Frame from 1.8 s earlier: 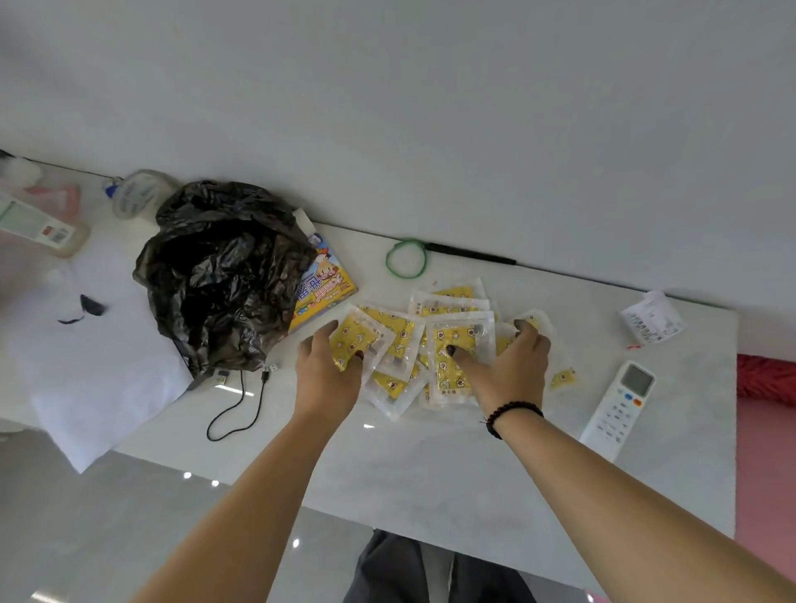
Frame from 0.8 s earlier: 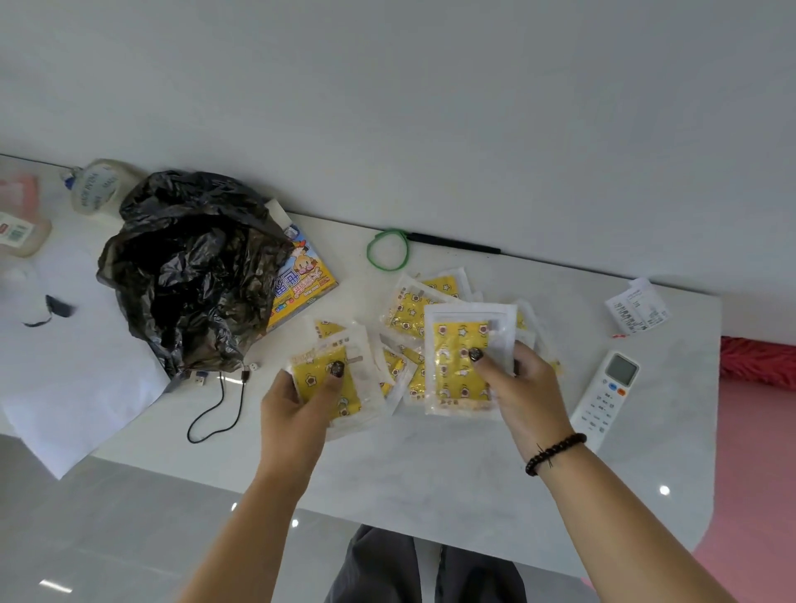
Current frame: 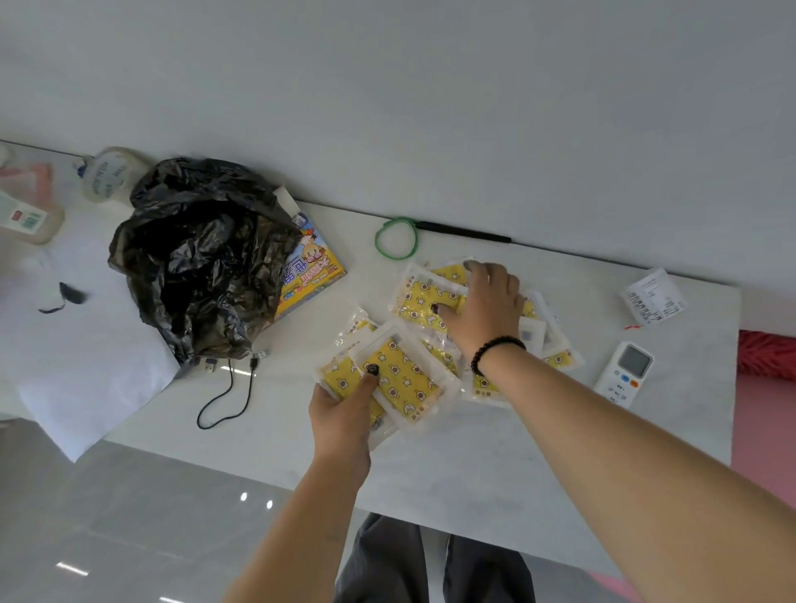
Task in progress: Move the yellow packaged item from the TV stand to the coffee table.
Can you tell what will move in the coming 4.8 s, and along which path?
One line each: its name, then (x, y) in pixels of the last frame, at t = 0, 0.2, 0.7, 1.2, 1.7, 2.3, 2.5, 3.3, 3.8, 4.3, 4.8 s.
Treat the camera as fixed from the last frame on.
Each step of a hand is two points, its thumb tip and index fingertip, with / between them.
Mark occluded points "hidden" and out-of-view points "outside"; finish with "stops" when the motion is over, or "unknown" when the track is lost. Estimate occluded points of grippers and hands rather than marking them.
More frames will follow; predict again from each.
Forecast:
left hand: (376, 374)/(362, 362) (369, 379)/(357, 366) (361, 367)/(350, 358) (370, 390)/(356, 375) outside/(385, 531) unknown
right hand: (439, 301)/(469, 263) (432, 307)/(449, 263) (467, 326)/(470, 306) (473, 346)/(480, 340) unknown

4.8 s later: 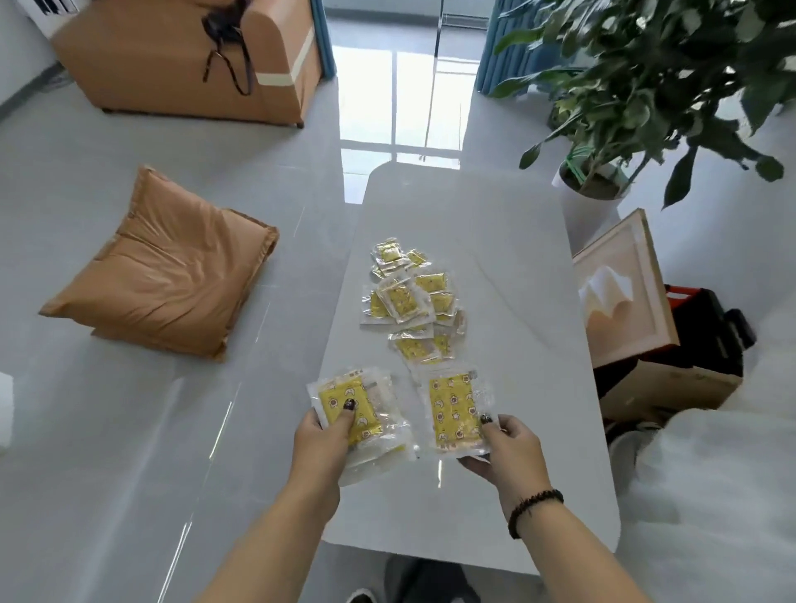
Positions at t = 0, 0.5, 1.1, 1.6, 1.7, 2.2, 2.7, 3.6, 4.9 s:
bunch of yellow packets: (367, 416) (394, 366) (394, 346) (391, 342) (391, 342) (391, 342) (391, 342) hidden hidden
left hand: (351, 407)/(352, 404) (387, 366)/(387, 362) (399, 356)/(391, 351) (396, 351)/(394, 342) (396, 350)/(396, 339) (378, 365)/(394, 345) (576, 593)/(629, 573) unknown
right hand: (484, 427)/(472, 422) (460, 373)/(455, 370) (443, 357)/(448, 364) (445, 369)/(443, 365) (443, 367)/(440, 362) (462, 370)/(457, 356) outside unknown

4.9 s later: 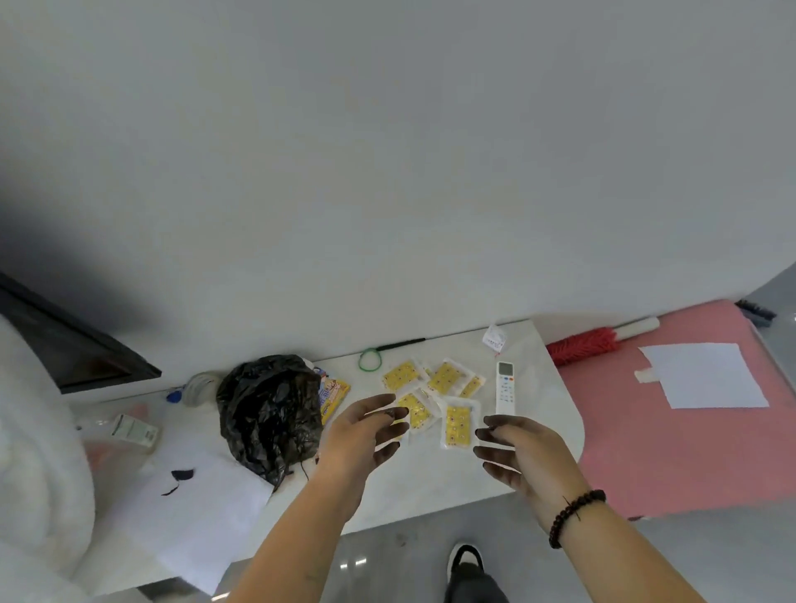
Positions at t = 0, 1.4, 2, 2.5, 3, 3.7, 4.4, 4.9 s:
bunch of yellow packets: (459, 425) (451, 423) (411, 429) (408, 421) (411, 416) (406, 378) (397, 351) (274, 443)
left hand: (387, 416)/(396, 398) (393, 432)/(382, 428) (408, 423)/(402, 419) (404, 416)/(398, 413) (405, 408)/(404, 406) (389, 380)/(389, 369) (383, 355)/(377, 342) (251, 440)/(239, 418)
right hand: (493, 433)/(481, 424) (452, 430)/(465, 428) (427, 424)/(427, 428) (441, 374)/(482, 386) (451, 390)/(460, 395) (439, 376)/(433, 363) (417, 319)/(405, 325) (292, 379)/(267, 410)

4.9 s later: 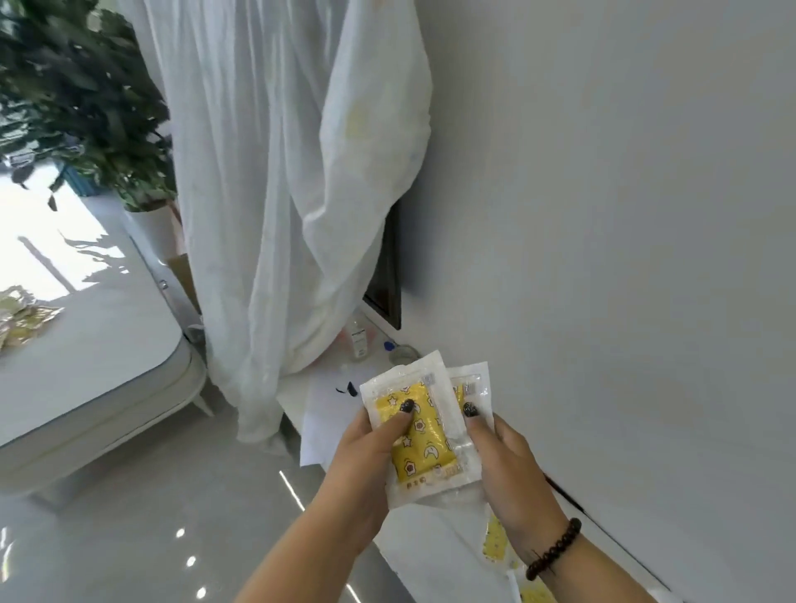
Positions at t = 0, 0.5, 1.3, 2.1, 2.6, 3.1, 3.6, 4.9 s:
bunch of yellow packets: (423, 431) outside outside outside outside (14, 304) (24, 297) outside
left hand: (413, 417)/(419, 399) (29, 420)/(54, 394) outside outside outside (22, 308)/outside (26, 301)/(11, 287) outside
right hand: (462, 413)/(435, 412) (53, 450)/(73, 427) outside outside outside (52, 296)/(66, 287) (53, 291)/(59, 279) outside

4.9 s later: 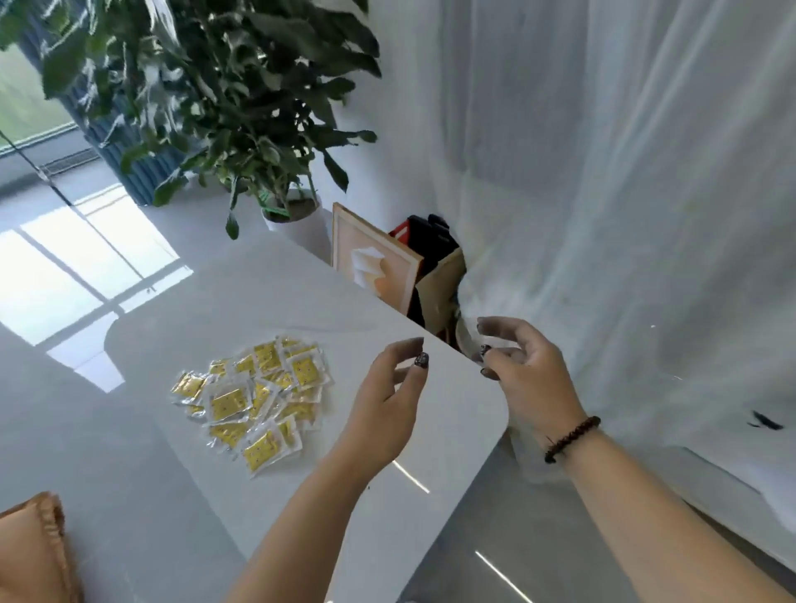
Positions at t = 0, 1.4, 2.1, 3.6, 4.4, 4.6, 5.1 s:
left hand: (416, 362)/(424, 336) outside outside outside outside outside outside
right hand: (486, 349)/(477, 324) outside outside outside outside outside outside

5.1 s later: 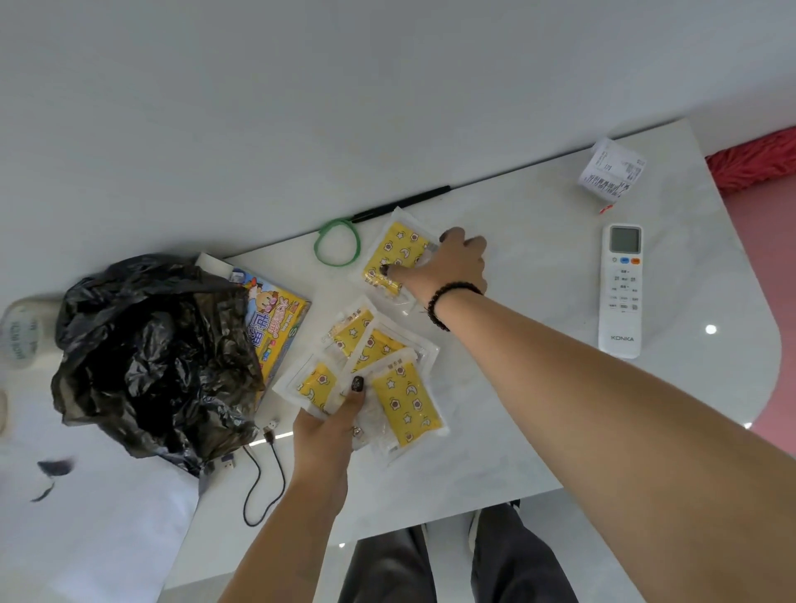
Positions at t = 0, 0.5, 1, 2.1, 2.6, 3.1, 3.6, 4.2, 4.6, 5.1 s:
bunch of yellow packets: (371, 373) (343, 370) (331, 365) hidden hidden hidden hidden hidden hidden hidden
left hand: (363, 386)/(352, 363) (338, 383)/(324, 357) (310, 378)/(300, 356) unknown
right hand: (387, 268)/(442, 242) (392, 279)/(422, 233) (410, 345)/(407, 337) unknown

